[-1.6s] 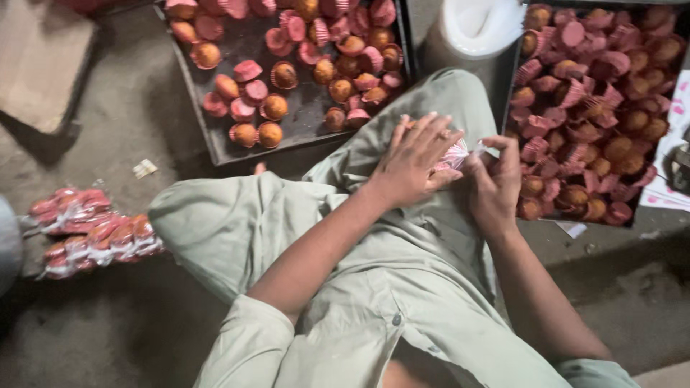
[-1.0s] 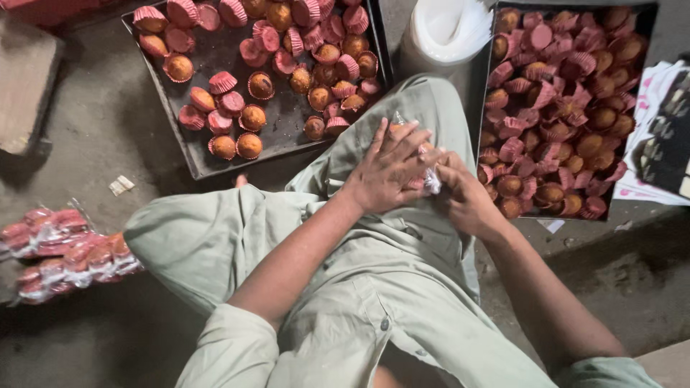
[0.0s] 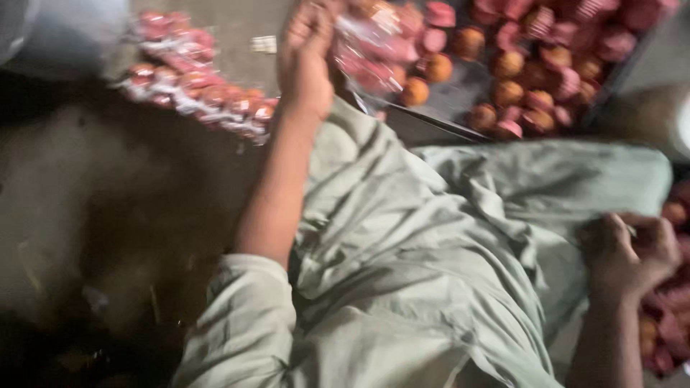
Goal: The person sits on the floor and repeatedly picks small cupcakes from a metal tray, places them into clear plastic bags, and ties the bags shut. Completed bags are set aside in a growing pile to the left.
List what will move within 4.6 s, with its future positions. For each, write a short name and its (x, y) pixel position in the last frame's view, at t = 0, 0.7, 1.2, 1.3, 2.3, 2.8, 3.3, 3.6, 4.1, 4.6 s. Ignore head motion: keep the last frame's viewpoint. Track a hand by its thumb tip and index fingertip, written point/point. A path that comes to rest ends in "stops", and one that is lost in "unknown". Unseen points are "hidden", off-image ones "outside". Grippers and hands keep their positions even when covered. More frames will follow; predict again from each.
clear plastic bag of cupcakes: (372, 52) (204, 52) (215, 48) stops
clear plastic bag: hidden hidden hidden hidden (389, 71) (431, 55) (471, 102) (473, 123) (474, 132) (493, 97)
clear plastic bag: hidden hidden hidden hidden (474, 119) (419, 124) (445, 149) stops
left hand: (326, 22)/(336, 22) (206, 60)/(162, 24) (375, 97)/(368, 81) (378, 107)/(371, 91) (364, 56)/(358, 41) (417, 41)/(420, 50) (459, 63)/(473, 75) (467, 96)/(477, 92) (461, 91)/(447, 104) (451, 99)/(450, 96)
right hand: (612, 221)/(615, 229) (620, 227)/(615, 234) outside outside (484, 163)/(489, 156) (434, 150)/(439, 150) (518, 106)/(493, 107) (500, 111)/(485, 104) (521, 131)/(515, 121) (495, 130)/(503, 128)

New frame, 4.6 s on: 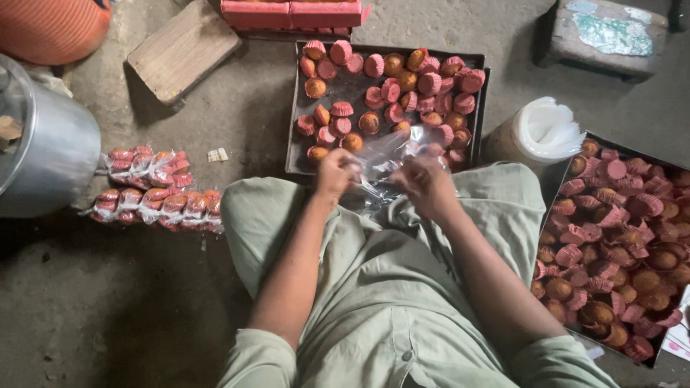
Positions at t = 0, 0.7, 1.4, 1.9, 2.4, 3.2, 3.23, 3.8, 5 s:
clear plastic bag: (388, 160) (415, 181) (309, 83) (333, 91) (346, 100) (369, 178) (373, 184) (400, 183) (318, 117)
handful of cupcakes in pink liners: hidden hidden hidden (339, 126) (387, 117) (437, 161) (430, 165) hidden (317, 115)
left hand: (363, 169)/(361, 167) (393, 192)/(398, 165) (309, 117)/(279, 84) (334, 136)/(326, 100) (365, 125)/(370, 118) (355, 174)/(353, 173) (356, 178)/(357, 175) (404, 177)/(427, 163) (297, 123)/(304, 102)
right hand: (395, 181)/(401, 178) (429, 172)/(430, 164) (366, 163)/(356, 144) (337, 122)/(341, 101) (385, 130)/(401, 109) (417, 180)/(447, 146) (414, 185)/(440, 148) (400, 188)/(396, 180) (377, 142)/(376, 134)

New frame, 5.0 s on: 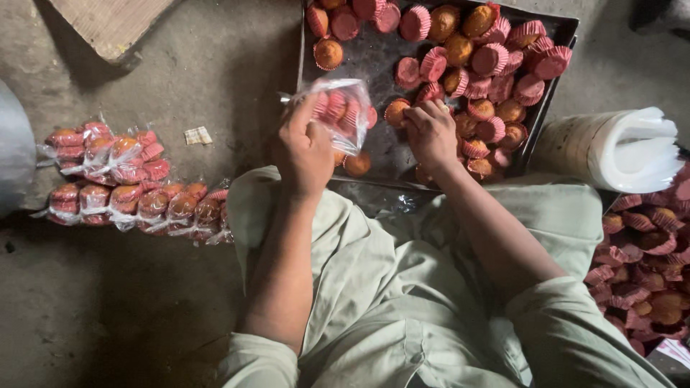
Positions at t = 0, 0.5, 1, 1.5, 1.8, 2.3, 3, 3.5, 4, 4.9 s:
clear plastic bag: (339, 112) (344, 120) (348, 124) (357, 124) (356, 124) (352, 122) (337, 114) (350, 124) (420, 186) (499, 207)
handful of cupcakes in pink liners: (336, 109) (344, 116) (349, 118) (357, 118) (355, 118) (351, 117) (335, 109) (347, 119) hidden hidden
handful of cupcakes in pink liners: (429, 95) (430, 95) (430, 94) (429, 95) (430, 98) (429, 99) (397, 108) (433, 95) (430, 183) (496, 197)
left hand: (309, 120)/(319, 88) (320, 121)/(333, 91) (324, 124)/(336, 96) (331, 123)/(346, 97) (333, 123)/(347, 96) (329, 122)/(341, 96) (309, 123)/(318, 89) (328, 124)/(340, 96) (405, 167)/(436, 144) (610, 279)/(623, 276)
right hand: (404, 121)/(404, 112) (409, 127)/(414, 123) (403, 122)/(407, 116) (408, 126)/(411, 124) (424, 138)/(424, 126) (426, 115)/(433, 93) (392, 116)/(402, 98) (426, 109)/(439, 78) (426, 206)/(430, 177) (505, 250)/(509, 228)

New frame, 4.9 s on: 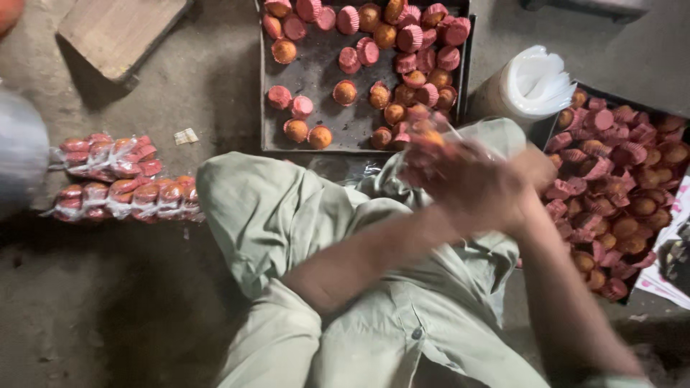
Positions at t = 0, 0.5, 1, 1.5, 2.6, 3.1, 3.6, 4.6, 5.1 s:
clear plastic bag: (433, 145) (468, 177) (483, 192) (394, 207) (475, 186) (473, 187) (456, 183) (156, 152) (158, 160)
clear plastic bag: (361, 172) (361, 172) (361, 172) (361, 172) (361, 172) (361, 172) (361, 172) (361, 172) (380, 160)
handful of cupcakes in pink liners: (429, 138) (478, 171) hidden hidden hidden hidden hidden hidden hidden
left hand: (524, 175)/(538, 174) (533, 235)/(538, 232) (474, 186)/(478, 185) (382, 226)/(381, 208) (488, 218)/(506, 171) (473, 213)/(494, 183) (446, 189)/(449, 188) (180, 135)/(173, 126) (358, 164)/(360, 154)
right hand: (452, 189)/(451, 170) (490, 247)/(499, 216) (505, 222)/(504, 206) (419, 215)/(412, 212) (504, 194)/(510, 192) (476, 226)/(468, 198) (495, 201)/(503, 184) (441, 166)/(443, 164) (394, 137)/(399, 141)

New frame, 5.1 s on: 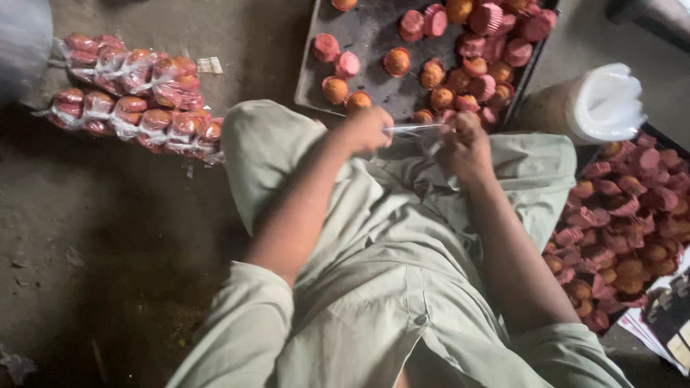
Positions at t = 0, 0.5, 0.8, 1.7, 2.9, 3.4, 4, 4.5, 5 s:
clear plastic bag: (415, 142) (419, 141) (401, 132) (409, 142) (410, 147) outside (359, 20) outside (411, 103)
handful of cupcakes in pink liners: hidden hidden hidden hidden hidden (363, 98) (359, 64) (452, 66) (478, 130)
left hand: (392, 141)/(396, 131) (381, 113)/(382, 100) (371, 99)/(377, 77) (384, 127)/(389, 104) (415, 132)/(425, 111) (344, 34)/outside (336, 65)/(338, 20) (417, 79)/(425, 55) (405, 112)/(392, 104)
right hand: (441, 122)/(444, 127) (470, 134)/(479, 143) (459, 127)/(465, 120) (455, 127)/(457, 129) (436, 149)/(429, 136) (359, 108)/(361, 96) (351, 73)/(366, 57) (457, 74)/(485, 67) (462, 134)/(502, 113)

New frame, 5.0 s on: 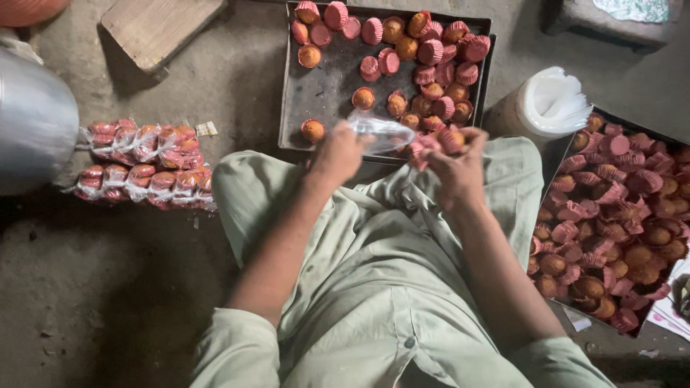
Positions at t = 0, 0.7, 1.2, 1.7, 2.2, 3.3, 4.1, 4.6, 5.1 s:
clear plastic bag: (379, 134) (423, 174) (410, 137) (351, 83) (330, 70) (355, 89) (425, 169) (459, 195) (472, 201)
handful of cupcakes in pink liners: (437, 144) (430, 163) (394, 125) (353, 83) (328, 71) (355, 89) (411, 164) (443, 206) hidden
handful of cupcakes in pink liners: hidden hidden hidden hidden (428, 61) (409, 71) (423, 159) (467, 188) (476, 188)
left hand: (373, 141)/(362, 136) (431, 149)/(450, 141) (397, 132)/(398, 135) (332, 83)/(345, 64) (307, 73)/(316, 47) (334, 88)/(350, 68) (501, 195)/(518, 191) (530, 252)/(541, 247) (464, 202)/(467, 191)
right hand: (423, 151)/(455, 127) (410, 162)/(406, 156) (393, 152)/(390, 148) (437, 77)/(442, 66) (428, 80)/(431, 57) (394, 96)/(418, 60) (447, 202)/(439, 186) (485, 270)/(485, 256) (495, 225)/(500, 216)

